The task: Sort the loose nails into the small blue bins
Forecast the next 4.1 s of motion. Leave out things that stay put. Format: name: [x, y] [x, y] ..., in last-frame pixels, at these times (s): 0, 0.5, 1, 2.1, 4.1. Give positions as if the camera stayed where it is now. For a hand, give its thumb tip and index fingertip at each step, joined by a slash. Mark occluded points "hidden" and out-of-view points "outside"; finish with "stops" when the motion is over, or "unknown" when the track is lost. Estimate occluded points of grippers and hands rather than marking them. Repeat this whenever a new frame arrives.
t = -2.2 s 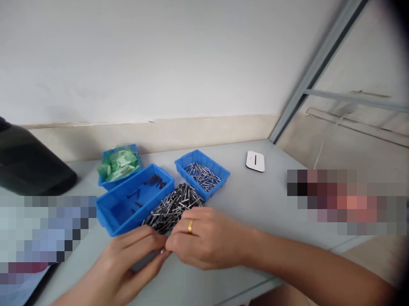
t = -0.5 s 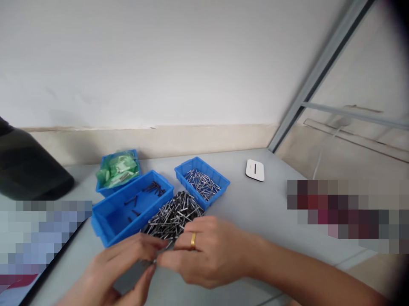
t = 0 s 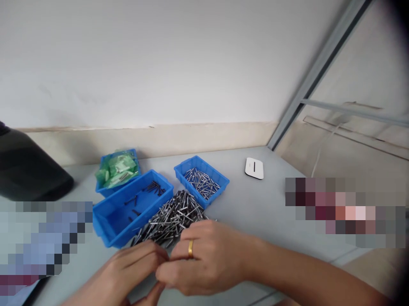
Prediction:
silver nail: [162, 264] [170, 264] [169, 242] hidden hidden
left hand: [162, 274]/[168, 284] [161, 272]/[172, 269] [154, 256]/[156, 260] [154, 262]/[152, 273] [149, 270]/[166, 277]
right hand: [172, 278]/[168, 272] [176, 264]/[178, 259] [186, 238]/[186, 237] [169, 268]/[169, 256] [187, 239]/[192, 240]

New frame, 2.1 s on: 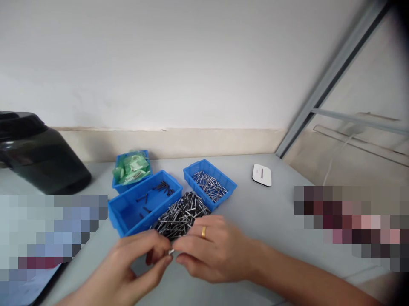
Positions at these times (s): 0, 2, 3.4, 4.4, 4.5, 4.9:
left hand: [165, 257]/[163, 267] [159, 265]/[175, 274] [170, 259]/[178, 258] [170, 259]/[173, 263] [169, 257]/[171, 263] [165, 262]/[166, 264]
right hand: [181, 263]/[181, 252] [197, 238]/[201, 240] [180, 263]/[191, 258] [187, 269]/[197, 260] [190, 264]/[201, 261] [183, 277]/[197, 262]

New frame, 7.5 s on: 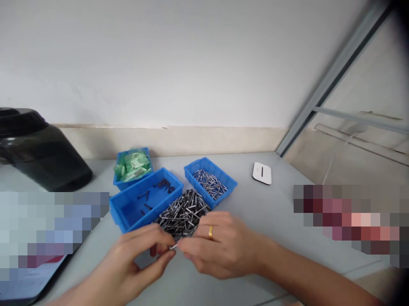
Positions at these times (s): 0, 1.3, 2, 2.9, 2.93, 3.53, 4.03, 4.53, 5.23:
silver nail: [174, 247] [169, 252] [180, 233] hidden hidden hidden hidden hidden hidden
silver nail: hidden hidden hidden hidden hidden hidden [171, 241] [177, 237] [180, 238]
left hand: [169, 250]/[171, 256] [173, 252]/[168, 262] [169, 247]/[178, 239] [164, 250]/[157, 260] [165, 250]/[157, 260] [151, 243]/[157, 255] [159, 247]/[165, 243] [163, 251]/[175, 239] [169, 251]/[178, 244]
right hand: [190, 253]/[183, 248] [191, 248]/[194, 250] [201, 226]/[193, 230] [204, 202]/[199, 203] [204, 202]/[199, 204] [202, 210]/[200, 212] [186, 257]/[190, 242] [189, 243]/[195, 242] [191, 242]/[195, 238]

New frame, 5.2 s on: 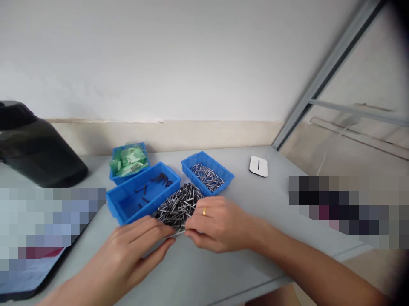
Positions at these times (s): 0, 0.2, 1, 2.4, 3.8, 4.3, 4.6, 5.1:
silver nail: [178, 233] [168, 239] hidden [171, 245] [170, 237] [173, 248] stops
left hand: [168, 245]/[177, 239] [167, 245]/[176, 240] [170, 251]/[173, 256] [170, 246]/[172, 251] [168, 242]/[174, 237] [168, 253]/[178, 253] [165, 255]/[174, 256] [163, 255]/[169, 262]
right hand: [189, 236]/[193, 232] [187, 241]/[194, 237] [188, 253]/[173, 248] [188, 243]/[188, 239] [189, 235]/[199, 233] [185, 250]/[198, 246] [184, 252]/[196, 244] [186, 253]/[164, 255]

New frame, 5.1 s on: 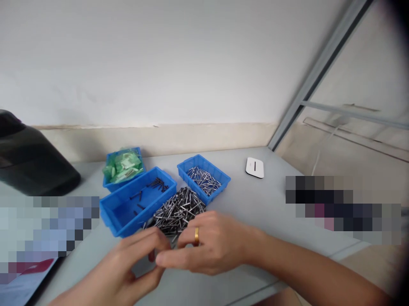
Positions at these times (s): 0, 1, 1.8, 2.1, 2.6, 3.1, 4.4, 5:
silver nail: [167, 250] [166, 247] [164, 240] [163, 240] hidden hidden hidden hidden
left hand: [159, 260]/[165, 266] [163, 249]/[168, 253] [163, 246]/[168, 242] [162, 246]/[167, 240] [167, 261]/[179, 249] [171, 264]/[182, 264] [174, 268]/[184, 268] [173, 267]/[184, 268]
right hand: [183, 256]/[159, 260] [183, 255]/[181, 250] [185, 249]/[183, 242] [184, 267]/[186, 252] [203, 191]/[205, 191] [195, 208]/[193, 203] [196, 219]/[197, 222] [195, 220]/[196, 223]

